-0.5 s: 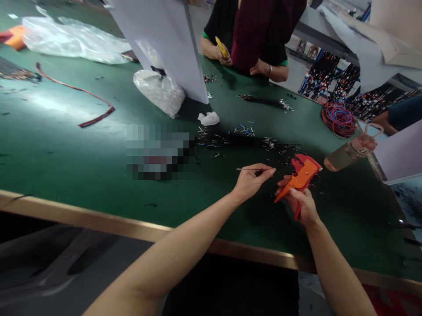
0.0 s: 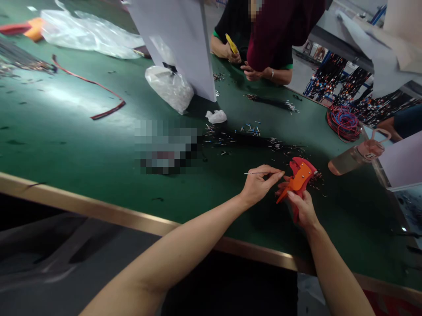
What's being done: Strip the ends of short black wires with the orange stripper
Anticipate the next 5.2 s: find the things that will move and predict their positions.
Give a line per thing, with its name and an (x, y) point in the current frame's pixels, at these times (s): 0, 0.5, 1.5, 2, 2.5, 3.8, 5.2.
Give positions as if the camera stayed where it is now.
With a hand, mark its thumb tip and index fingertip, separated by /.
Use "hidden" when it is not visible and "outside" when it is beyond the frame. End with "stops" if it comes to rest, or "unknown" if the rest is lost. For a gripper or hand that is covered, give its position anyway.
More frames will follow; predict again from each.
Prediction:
left hand: (282, 173)/(282, 174) (285, 176)/(284, 178) (285, 177)/(284, 180) (284, 175)/(283, 178) (283, 173)/(282, 176) (287, 178)/(284, 183) (283, 171)/(280, 177)
right hand: (287, 192)/(285, 181) (282, 194)/(281, 184) (285, 189)/(284, 194) (285, 191)/(281, 194) (282, 196)/(279, 190) (284, 195)/(278, 193) (281, 187)/(279, 187)

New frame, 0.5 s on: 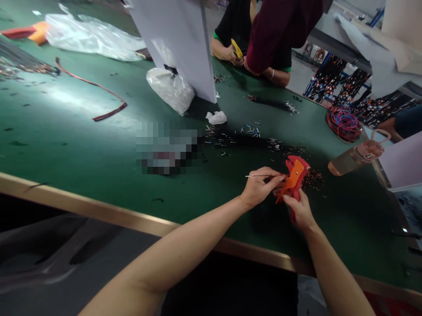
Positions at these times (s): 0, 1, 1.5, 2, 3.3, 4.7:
right hand: (282, 195)/(281, 185) (284, 190)/(284, 195) (285, 192)/(281, 195) (282, 196)/(279, 190) (284, 195)/(278, 194) (281, 188)/(278, 188)

